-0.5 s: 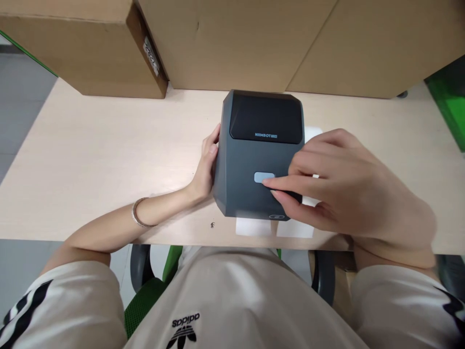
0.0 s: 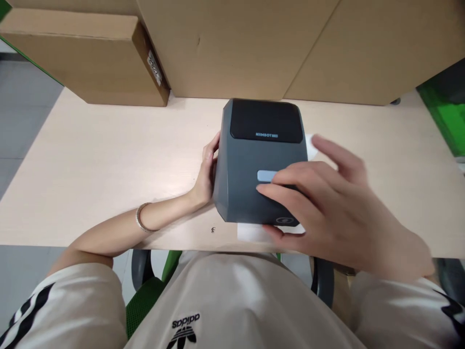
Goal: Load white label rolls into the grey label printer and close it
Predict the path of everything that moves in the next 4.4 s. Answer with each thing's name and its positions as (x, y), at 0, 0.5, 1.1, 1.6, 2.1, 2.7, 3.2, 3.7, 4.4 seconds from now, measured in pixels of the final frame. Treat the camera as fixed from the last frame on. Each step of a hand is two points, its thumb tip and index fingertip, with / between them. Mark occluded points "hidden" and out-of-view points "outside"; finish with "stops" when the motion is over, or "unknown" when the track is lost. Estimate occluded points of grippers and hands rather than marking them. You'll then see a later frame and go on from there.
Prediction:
grey label printer's hinged lid: (262, 160) (292, 45) (277, 35) stops
small narrow white label roll: hidden (252, 156) (249, 156) (298, 143) (324, 145) hidden hidden hidden (313, 148)
large wide white label roll: (311, 145) (311, 145) (311, 145) (311, 145) (311, 145) (301, 144) (270, 138) (254, 149) (253, 148)
right hand: (268, 210)/(258, 195) (328, 87)/outside (246, 154)/(248, 157) (298, 152)/(295, 142) (318, 151)/(317, 145) (294, 164)/(287, 147) (260, 168)/(251, 107) (254, 166)/(237, 123) (245, 235)/(234, 198)

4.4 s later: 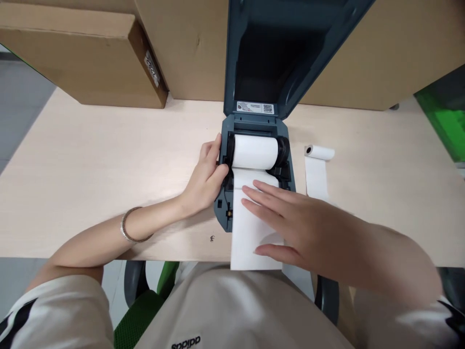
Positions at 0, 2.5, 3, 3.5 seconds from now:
grey label printer's hinged lid: (280, 48) (280, 48) (264, 170) (307, 49)
right hand: (248, 246)/(235, 205) (301, 201)/(328, 190) (293, 203)/(321, 191) (314, 125)/(316, 130)

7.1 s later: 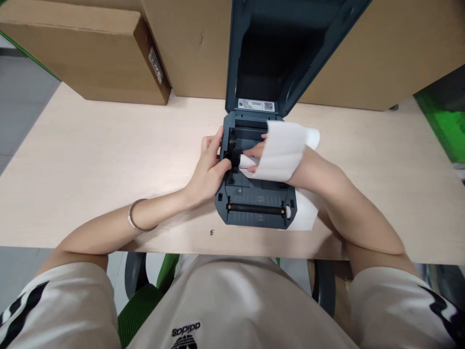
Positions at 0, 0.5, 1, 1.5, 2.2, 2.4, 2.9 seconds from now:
small narrow white label roll: (250, 163) (251, 158) (251, 158) (251, 155) stops
right hand: (248, 165)/(239, 159) (257, 209)/(236, 168) (276, 206)/(246, 196) (273, 215)/(251, 196) (261, 227)/(239, 199) (267, 220)/(242, 200) (262, 215)/(244, 188)

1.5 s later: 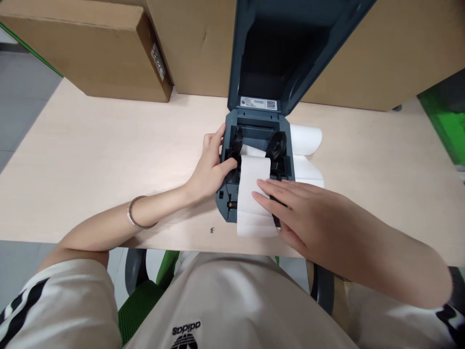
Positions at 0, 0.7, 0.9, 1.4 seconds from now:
right hand: (274, 214)/(252, 195) (262, 225)/(240, 197) (268, 218)/(243, 198) (263, 213)/(245, 186)

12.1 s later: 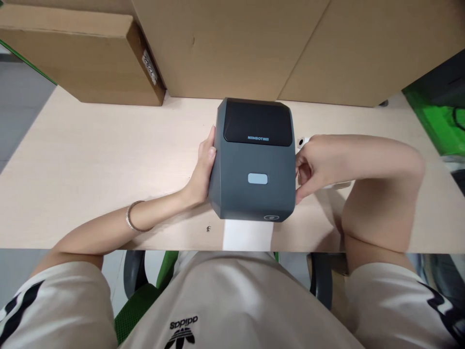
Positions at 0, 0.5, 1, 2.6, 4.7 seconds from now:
grey label printer's hinged lid: (254, 159) (259, 157) hidden (266, 52) (266, 52)
large wide white label roll: hidden hidden (248, 146) (333, 104) (301, 134)

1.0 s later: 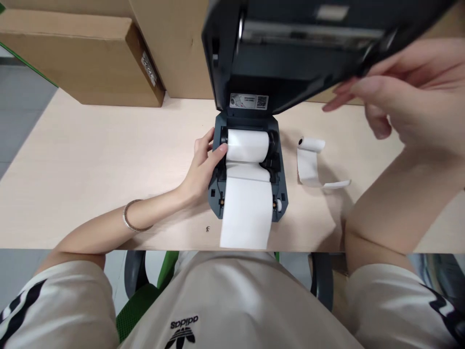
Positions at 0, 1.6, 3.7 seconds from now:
large wide white label roll: (248, 146) (332, 104) (300, 134)
left hand: (224, 143)/(219, 129) (220, 161)/(221, 126) (222, 162)/(222, 126)

